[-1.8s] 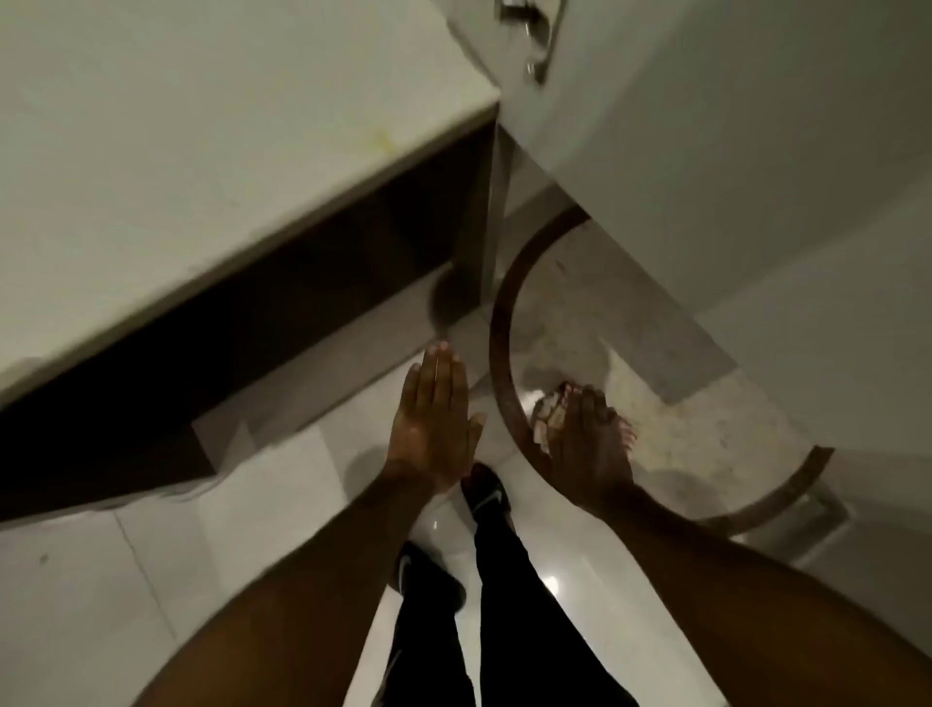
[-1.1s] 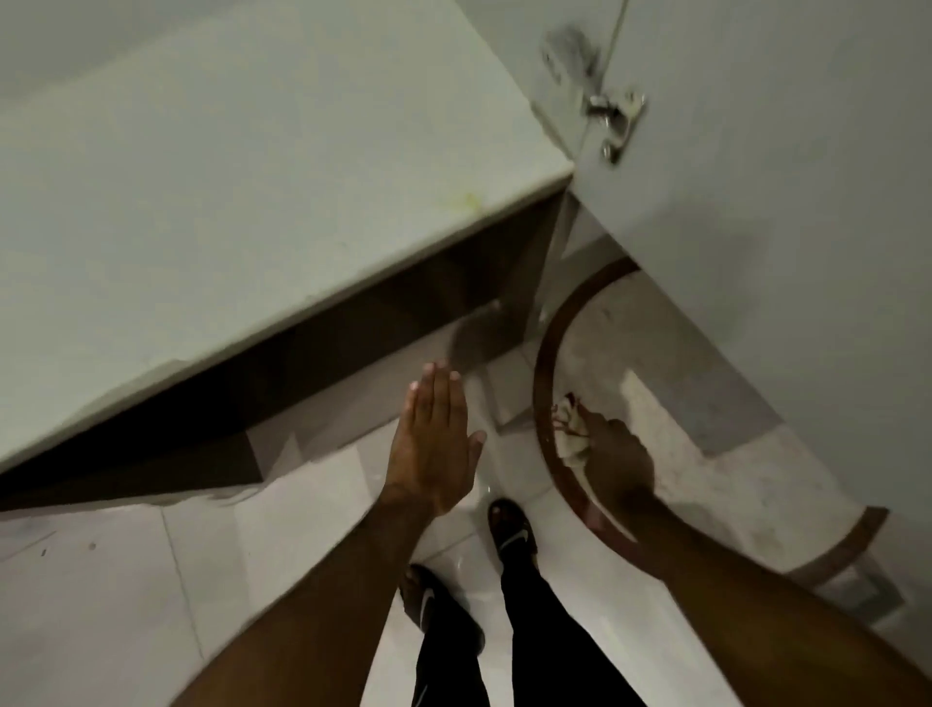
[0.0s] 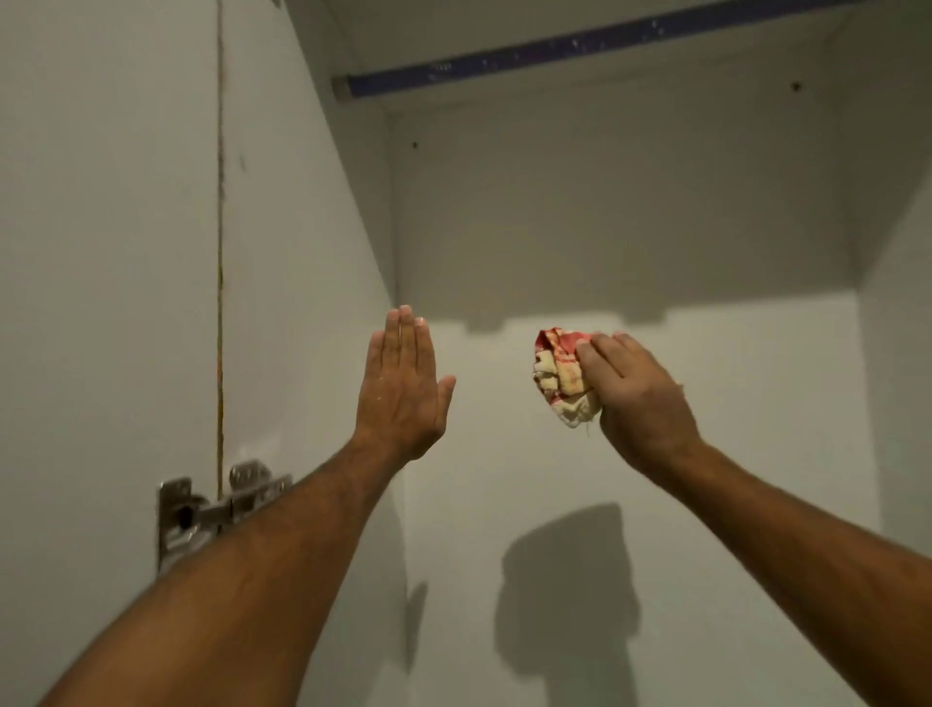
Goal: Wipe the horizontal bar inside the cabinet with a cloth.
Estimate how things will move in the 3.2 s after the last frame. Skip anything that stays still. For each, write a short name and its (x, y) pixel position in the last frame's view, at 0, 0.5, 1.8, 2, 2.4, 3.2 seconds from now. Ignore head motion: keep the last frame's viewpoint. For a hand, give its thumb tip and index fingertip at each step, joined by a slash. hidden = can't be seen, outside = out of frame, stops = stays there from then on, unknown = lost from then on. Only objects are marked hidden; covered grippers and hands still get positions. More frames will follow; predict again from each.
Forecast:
red and cream checked cloth: (574, 376) (525, 119) (468, 72) (523, 56) (537, 62) (591, 63)
left hand: (446, 365)/(412, 312) (407, 132)/(371, 69) (404, 121)/(389, 54) (403, 121)/(389, 59) (447, 102)/(421, 38) (501, 89)/(481, 20)
right hand: (614, 375)/(590, 334) (529, 130)/(521, 80) (456, 91)/(421, 49) (517, 73)/(485, 29) (553, 66)/(507, 40) (608, 81)/(555, 45)

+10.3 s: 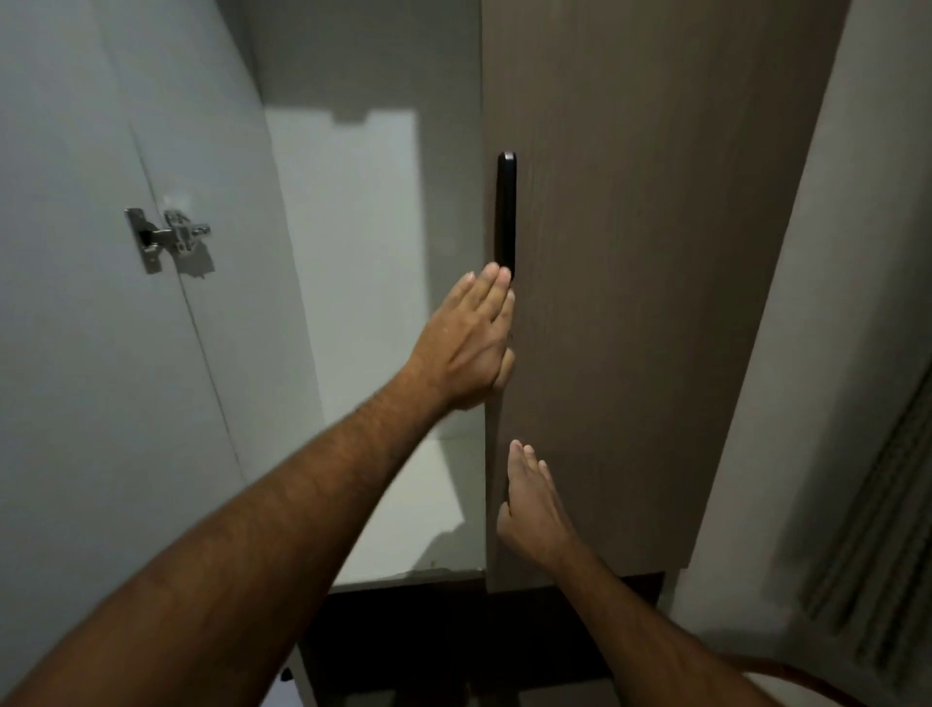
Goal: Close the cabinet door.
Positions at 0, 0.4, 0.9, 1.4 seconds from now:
brown cabinet door with black handle and lock: (633, 284) (531, 563) stops
brown cabinet door with black handle, no lock: (95, 350) (95, 350) (95, 350) outside
left hand: (508, 345)/(506, 283) (423, 553)/(394, 485) outside outside
right hand: (518, 506)/(519, 436) (535, 533)/(513, 459) (78, 618)/outside outside

